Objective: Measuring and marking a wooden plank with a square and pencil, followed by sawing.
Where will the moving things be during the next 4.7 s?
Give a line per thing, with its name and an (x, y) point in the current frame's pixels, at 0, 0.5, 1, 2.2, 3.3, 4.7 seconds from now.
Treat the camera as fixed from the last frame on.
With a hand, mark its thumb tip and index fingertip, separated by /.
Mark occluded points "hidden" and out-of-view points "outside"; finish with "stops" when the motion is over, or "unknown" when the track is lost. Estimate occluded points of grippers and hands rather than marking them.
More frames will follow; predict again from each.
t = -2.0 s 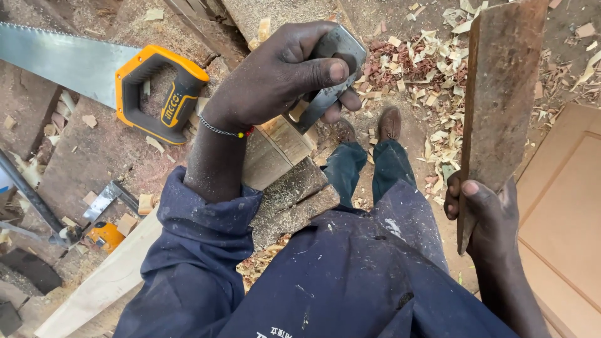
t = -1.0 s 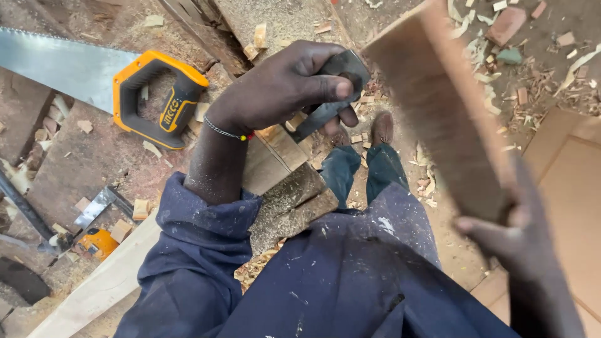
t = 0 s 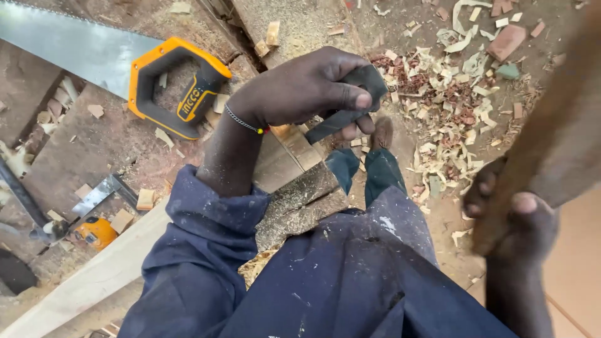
slotted steel plane blade: (351, 108) (221, 89) (368, 107) (354, 130) (352, 138) (347, 136)
reddish-brown wooden block mallet: (554, 131) (481, 120) (537, 110) (500, 136) outside (429, 165)
left hand: (375, 103)/(373, 109) (242, 125)/(278, 134) (378, 113)/(389, 114) (367, 133)/(368, 133) (369, 144)/(389, 136) (370, 133)/(373, 132)
right hand: (478, 210)/(476, 196) (455, 209)/(463, 174) (491, 202)/(497, 174) (440, 234)/(452, 199) outside (405, 243)/(442, 174)

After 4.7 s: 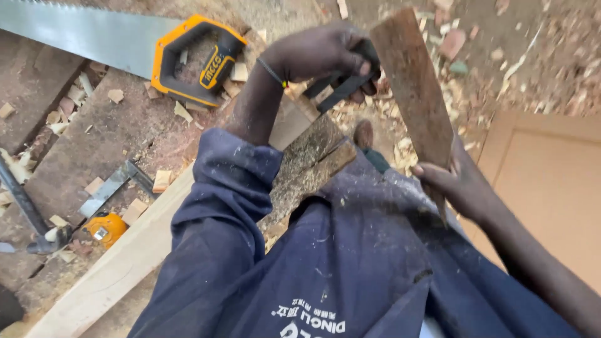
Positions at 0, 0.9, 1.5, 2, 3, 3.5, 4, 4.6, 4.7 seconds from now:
slotted steel plane blade: (349, 83) (345, 89) (331, 50) (329, 63) (334, 62) (330, 70) (320, 71) (245, 38) (131, 33)
reddish-brown wooden block mallet: (418, 99) (487, 76) (541, 62) (410, 89) (512, 41) (501, 59) (410, 74) (379, 40) (310, 33)
left hand: (368, 75)/(370, 75) (364, 84)/(362, 85) (346, 53)/(338, 50) (350, 64)/(343, 57) (345, 70)/(343, 70) (346, 74)/(343, 69) (339, 77)/(342, 73) (266, 60)/(272, 54) (147, 57)/(141, 42)
right hand: (412, 167)/(429, 110) (429, 162)/(451, 125) (508, 147)/(507, 144) (430, 166)/(441, 125) (474, 131)/(475, 115) (455, 141)/(446, 139) (443, 154)/(442, 123) (394, 144)/(418, 84) (347, 136)/(371, 76)

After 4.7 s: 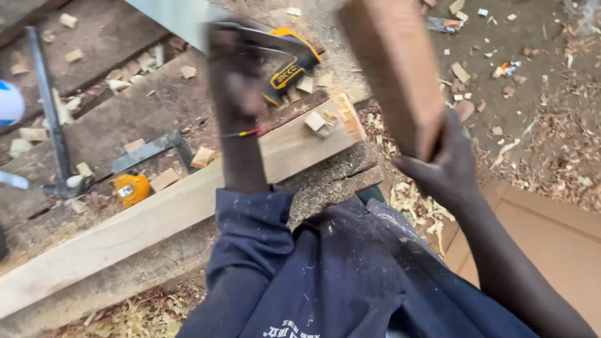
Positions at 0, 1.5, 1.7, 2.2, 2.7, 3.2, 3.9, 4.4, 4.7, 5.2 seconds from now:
slotted steel plane blade: (246, 33) (160, 125) stops
reddish-brown wooden block mallet: (396, 75) (191, 112) stops
hand saw with orange and black handle: (193, 21) (450, 137) (426, 156) (410, 168) (426, 203) (425, 125) (439, 106) (440, 211) (417, 142) (520, 169)
long pale wooden plank: (146, 223) (200, 238) (200, 249) (205, 241) (206, 240) (207, 242) (188, 251) (186, 246) (179, 252) (159, 285)
left hand: (245, 54)/(244, 41) (340, 164)/(308, 113) (342, 160)/(303, 109) (335, 159)/(304, 112) (340, 158)/(302, 109) (344, 155)/(304, 108) (328, 155)/(296, 107) (333, 157)/(304, 106) (339, 159)/(304, 106) (329, 163)/(323, 129)
right hand: (393, 162)/(422, 120) (486, 223)/(483, 232) (462, 235)/(459, 226) (455, 237)/(456, 202) (467, 271)/(466, 245) (466, 207)/(462, 191) (473, 174)/(477, 155) (468, 280)/(476, 255) (451, 220)/(458, 214) (532, 236)/(529, 253)

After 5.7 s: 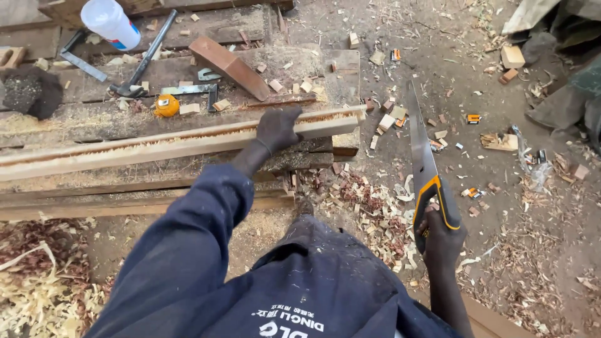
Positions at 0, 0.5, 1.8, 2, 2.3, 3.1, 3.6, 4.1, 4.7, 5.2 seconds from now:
hand saw with orange and black handle: (424, 160) (403, 167) (375, 135) (368, 136) (368, 135) (373, 159) (358, 101) (377, 160) (377, 170) (366, 138)
long pale wooden plank: (155, 150) (163, 170) (179, 133) (181, 133) (182, 132) (186, 131) (185, 129) (184, 129) (184, 127) (184, 132)
left hand: (295, 137)/(299, 120) (319, 148)/(306, 132) (335, 86)/(332, 96) (342, 84)/(334, 94) (342, 85)/(333, 93) (341, 86)/(331, 95) (339, 112)/(329, 92) (309, 132)/(295, 89) stops
right hand: (426, 210)/(423, 221) (413, 210)/(414, 222) (391, 192)/(390, 208) (384, 193)/(383, 213) (383, 194)/(382, 210) (390, 218)/(390, 234) (374, 156)/(370, 154) (397, 227)/(401, 248) (396, 234)/(399, 252) (384, 201)/(384, 213)

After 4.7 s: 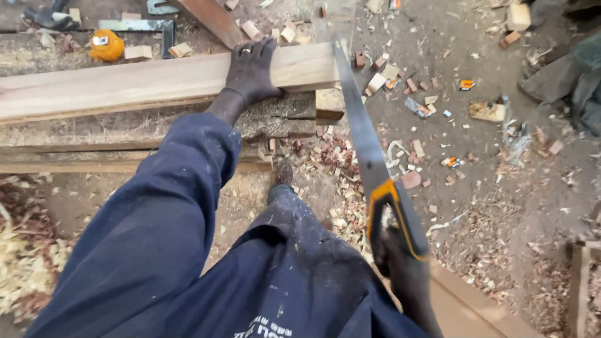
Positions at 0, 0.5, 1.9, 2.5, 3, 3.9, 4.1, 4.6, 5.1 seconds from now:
hand saw with orange and black handle: (368, 150) (357, 110) (350, 121) (350, 117) (355, 153) (341, 70) (356, 148) (349, 90) (334, 44)
long pale wooden plank: (131, 84) (132, 92) (139, 93) (139, 97) (138, 83) (139, 93) (138, 88) (133, 81) (127, 90)
right hand: (383, 224)/(384, 244) (372, 186)/(371, 199) (352, 179)/(356, 187) (352, 182)/(354, 192) (361, 226)/(361, 240) (348, 134)/(351, 155) (365, 216)/(365, 238) (355, 160)/(361, 181) (343, 101)/(347, 119)

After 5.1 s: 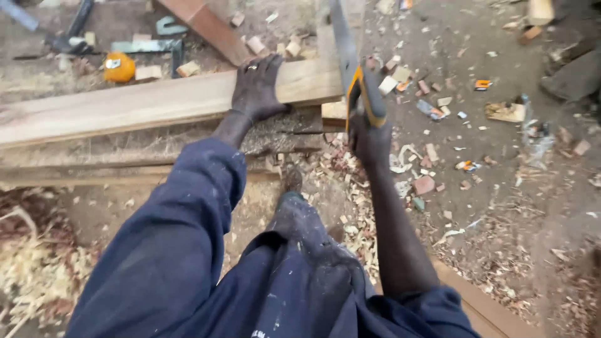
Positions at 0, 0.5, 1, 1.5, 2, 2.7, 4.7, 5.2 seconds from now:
slotted steel plane blade: (171, 25) (171, 25) (171, 25) (171, 25) (171, 25) (193, 11) (393, 54) (390, 55)
reddish-brown wooden block mallet: (208, 25) (208, 25) (208, 25) (208, 25) (208, 25) outside (414, 123) (414, 110)
hand saw with orange and black handle: (347, 56) (354, 70) (443, 109) (324, 22) outside outside stops
long pale wooden plank: (141, 103) (142, 96) (135, 88) (121, 104) (113, 108) stops
left hand: (299, 105)/(286, 51) (298, 106)/(287, 51) (288, 78)/(288, 48) (306, 111)/(303, 57) (203, 37)/(204, 39) (175, 20)/(172, 24) (412, 44)/(406, 59) (407, 46)/(397, 56)
right hand: (356, 115)/(360, 135) (359, 141)/(359, 157) (418, 204)/(421, 210) (324, 90)/(333, 71) (290, 52)/(279, 24) (288, 49)/(310, 7) (406, 167)/(430, 166) (405, 155)/(419, 142)

